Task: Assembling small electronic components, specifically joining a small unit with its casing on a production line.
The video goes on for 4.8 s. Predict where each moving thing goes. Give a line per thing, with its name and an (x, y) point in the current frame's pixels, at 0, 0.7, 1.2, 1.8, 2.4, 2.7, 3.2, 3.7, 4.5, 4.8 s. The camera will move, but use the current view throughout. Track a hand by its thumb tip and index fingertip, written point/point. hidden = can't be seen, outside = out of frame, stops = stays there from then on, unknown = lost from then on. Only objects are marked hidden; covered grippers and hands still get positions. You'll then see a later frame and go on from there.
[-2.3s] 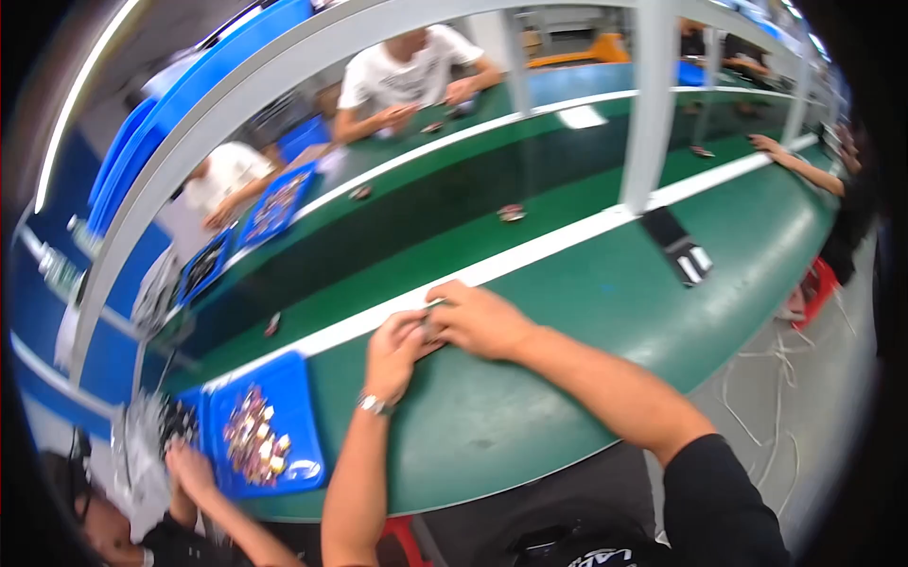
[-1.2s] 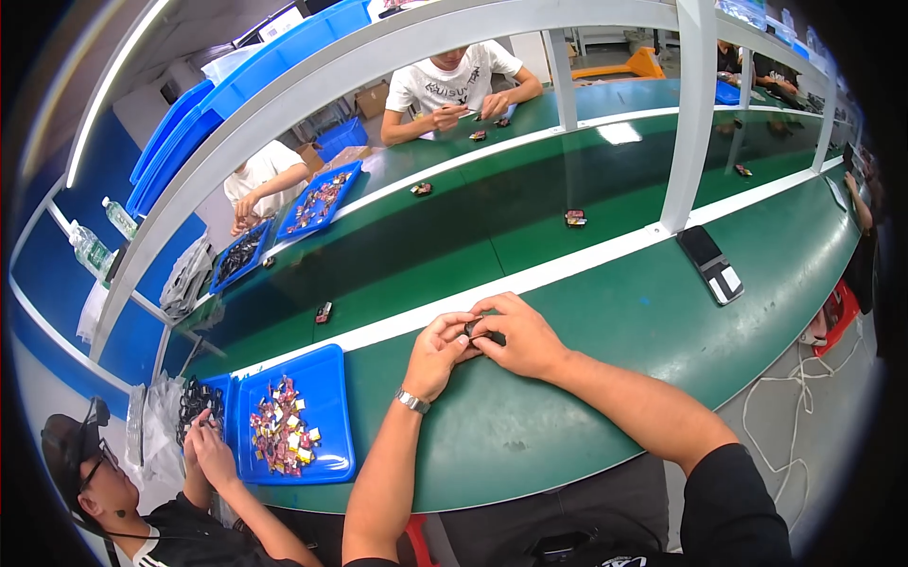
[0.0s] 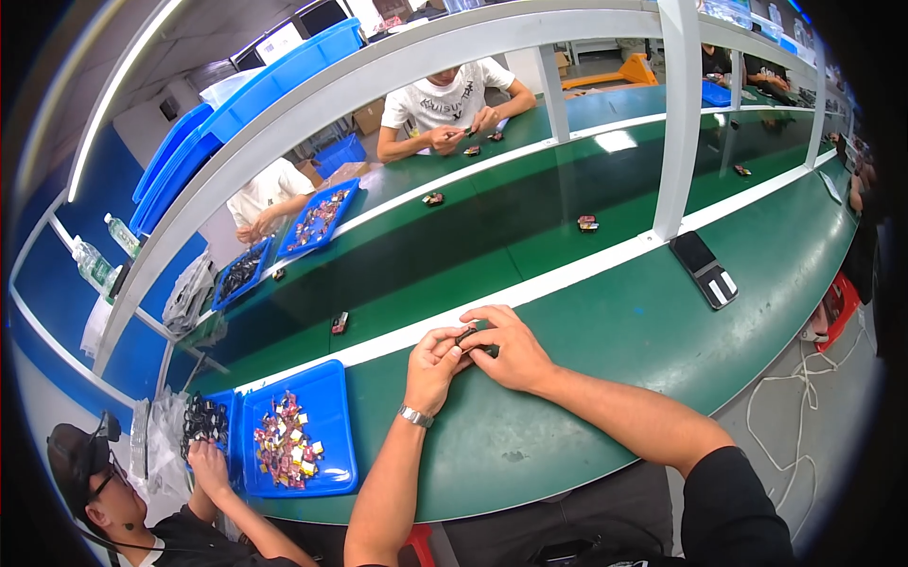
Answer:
small black casing with red circuit board: (467, 342) (463, 340) (461, 345) (466, 339) (471, 343) (517, 264) (556, 242) stops
small black casing with red circuit board: (339, 323) (339, 323) (339, 323) (339, 323) (339, 323) (339, 323) (313, 340) (267, 387) (402, 360) (409, 361)
left hand: (457, 346)/(459, 331) (458, 344)/(459, 328) (456, 346)/(459, 329) (459, 343)/(458, 326) (461, 345)/(461, 330) (455, 335)/(455, 343) (380, 326)/(393, 354) (381, 324)/(398, 341) (440, 342)/(449, 328) (448, 344)/(452, 328)
right hand: (476, 350)/(466, 345) (474, 349)/(470, 340) (472, 346)/(474, 341) (481, 347)/(472, 337) (482, 338)/(473, 322) (521, 252)/(523, 243) (390, 318)/(410, 291) (431, 325)/(429, 299) (473, 349)/(458, 343) (473, 350)/(467, 344)

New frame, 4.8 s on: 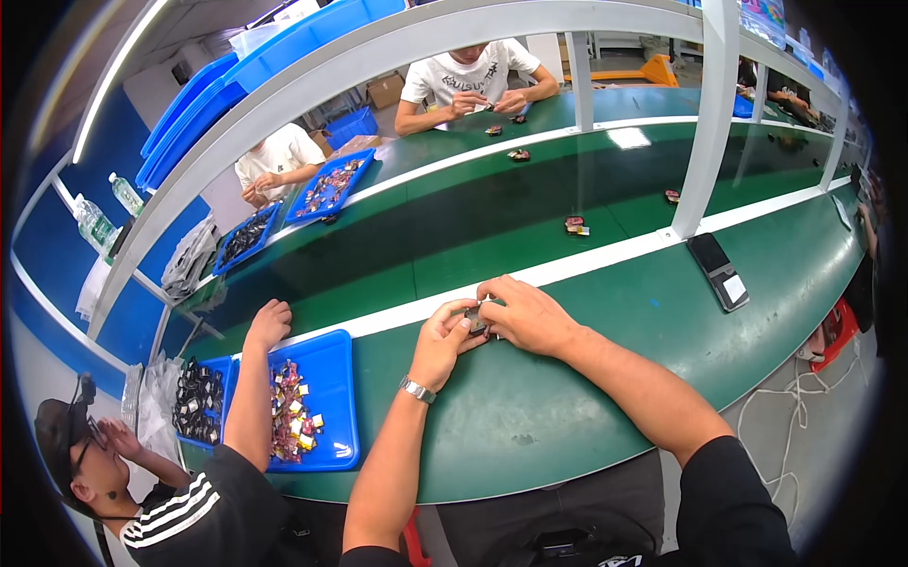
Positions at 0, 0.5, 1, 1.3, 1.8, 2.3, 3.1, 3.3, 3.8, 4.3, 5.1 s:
right hand: (494, 325)/(489, 318) (488, 328)/(487, 325) (491, 333)/(489, 331) (485, 331)/(480, 325) (481, 332)/(474, 324) (480, 331)/(469, 319) (482, 323)/(482, 317) (484, 323)/(481, 316) (481, 324)/(480, 316) (479, 329)/(480, 323) (487, 320)/(477, 307)

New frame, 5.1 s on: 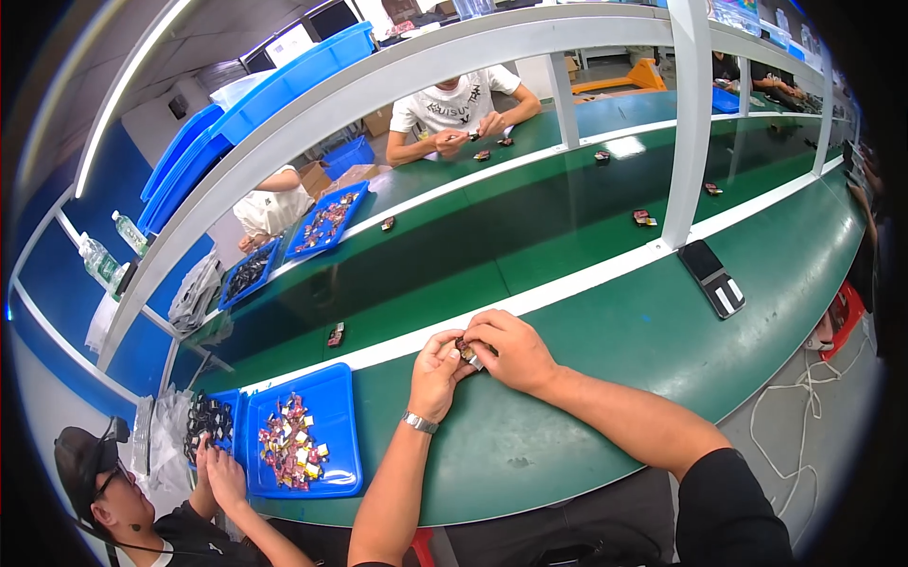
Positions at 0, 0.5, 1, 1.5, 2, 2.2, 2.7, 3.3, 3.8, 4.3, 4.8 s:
small black casing with red circuit board: (467, 350) (495, 309) (565, 246) (596, 233) stops
small black casing with red circuit board: (336, 335) (336, 335) (336, 335) (336, 335) (340, 320) (356, 308) (474, 376) (468, 357) (476, 343) (472, 344) (471, 352)
left hand: (458, 348)/(461, 333) (454, 343)/(449, 323) (474, 346)/(476, 329) (513, 373)/(508, 363) (526, 368)/(526, 364) (507, 368)/(512, 355) (474, 343)/(490, 344) (460, 343)/(468, 322) (461, 346)/(461, 326) (470, 350)/(472, 329) (471, 357)/(470, 332)
right hand: (478, 347)/(466, 335) (499, 304)/(497, 293) (571, 260)/(577, 237) (375, 329)/(389, 306) (369, 316)/(382, 290) (403, 298)/(414, 275) (496, 369)/(483, 343) (671, 274)/(688, 261) (487, 349)/(469, 345) (482, 356)/(482, 347) (482, 352)/(483, 349)

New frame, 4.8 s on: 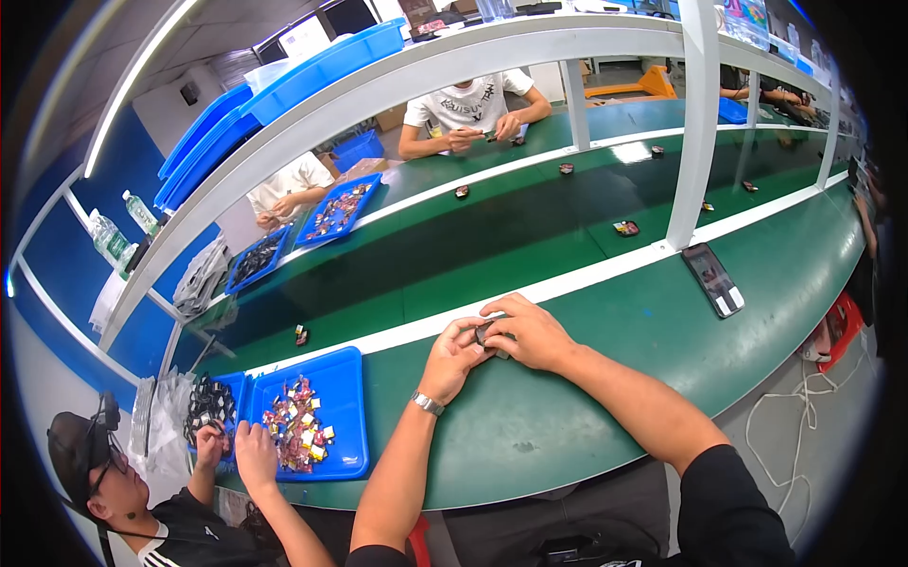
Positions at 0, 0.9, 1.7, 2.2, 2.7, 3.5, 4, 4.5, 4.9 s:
small black casing with red circuit board: (488, 335) (487, 337) (484, 335) (477, 333) (478, 329) (481, 339) (472, 333) (466, 331) (476, 339)
left hand: (482, 345)/(482, 321) (477, 340)/(481, 322) (477, 339)/(480, 322) (469, 338)/(473, 324) (469, 336)/(469, 322) (469, 337)/(475, 324) (463, 339)/(464, 323) (461, 333)/(463, 319) (468, 334)/(472, 319)
right hand: (493, 341)/(494, 338) (489, 346)/(488, 339) (487, 345)/(483, 336) (481, 345)/(475, 339) (483, 346)/(475, 338) (487, 344)/(482, 337) (479, 344)/(471, 333) (483, 346)/(479, 340) (490, 344)/(483, 335)

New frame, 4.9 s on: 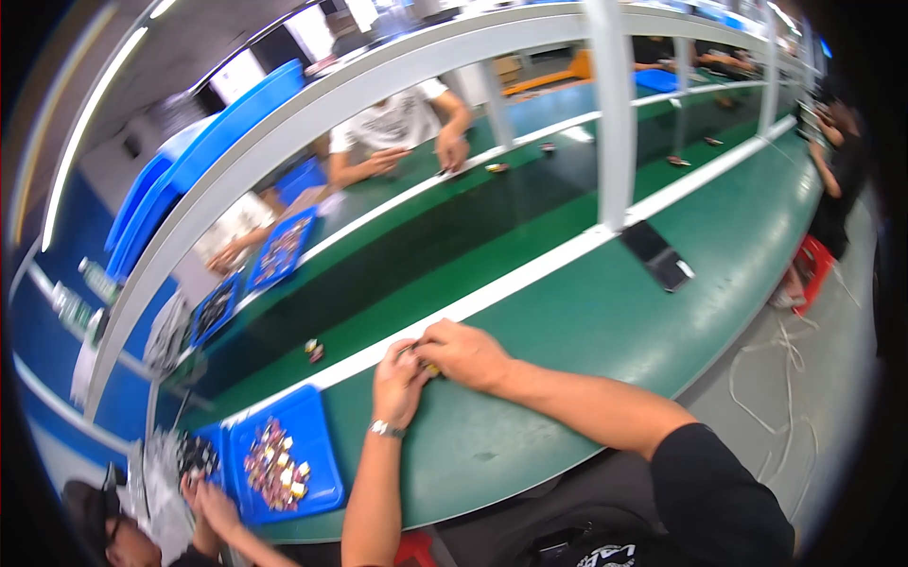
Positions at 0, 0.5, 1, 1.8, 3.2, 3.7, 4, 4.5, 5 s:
small black casing with red circuit board: (423, 359) (421, 364) (422, 363) (423, 360) (459, 276) stops
small black casing with red circuit board: (314, 352) (314, 352) (314, 352) (314, 352) (361, 319) (411, 374) (425, 366) (413, 373) (402, 372)
left hand: (413, 356)/(415, 341) (416, 356)/(417, 341) (416, 355)/(419, 341) (418, 359)/(422, 343) (436, 355)/(436, 358) (412, 348)/(430, 354) (415, 353)/(428, 339) (437, 348)/(438, 331) (426, 350)/(428, 336)
right hand: (435, 362)/(426, 355) (436, 359)/(425, 353) (436, 357)/(425, 352) (434, 350)/(429, 343) (389, 320)/(389, 290) (445, 363)/(420, 334) (447, 353)/(420, 333) (450, 345)/(436, 334) (445, 354)/(431, 347)

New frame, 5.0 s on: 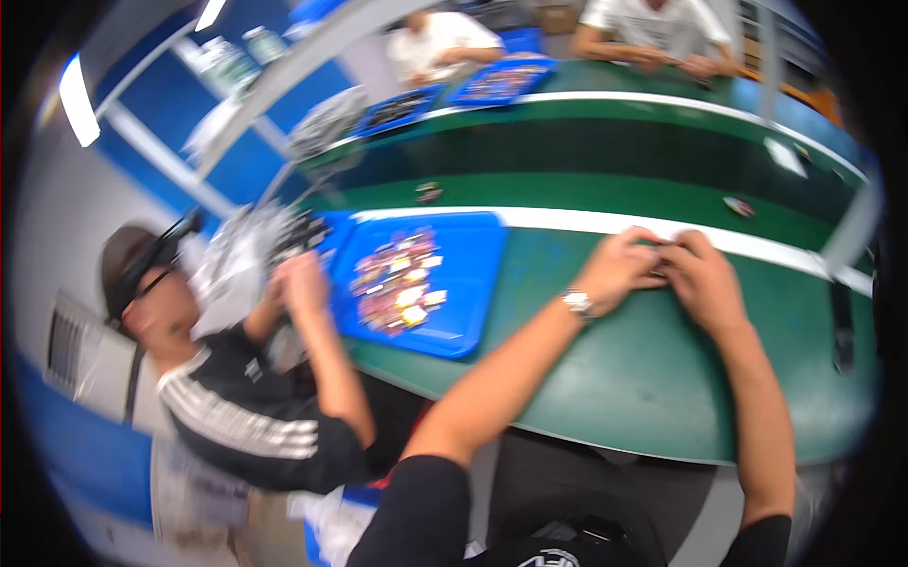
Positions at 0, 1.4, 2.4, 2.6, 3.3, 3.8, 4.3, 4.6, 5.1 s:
left hand: (649, 253)/(655, 240) (643, 272)/(650, 245) (639, 262)/(644, 245) (639, 262)/(643, 245) (635, 262)/(640, 246) (636, 259)/(641, 244) (641, 253)/(646, 240) stops
right hand: (666, 270)/(660, 253) (654, 277)/(654, 274) (647, 271)/(644, 261) (646, 273)/(642, 263) (649, 275)/(648, 261) (649, 271)/(643, 258) (657, 264)/(657, 252) stops

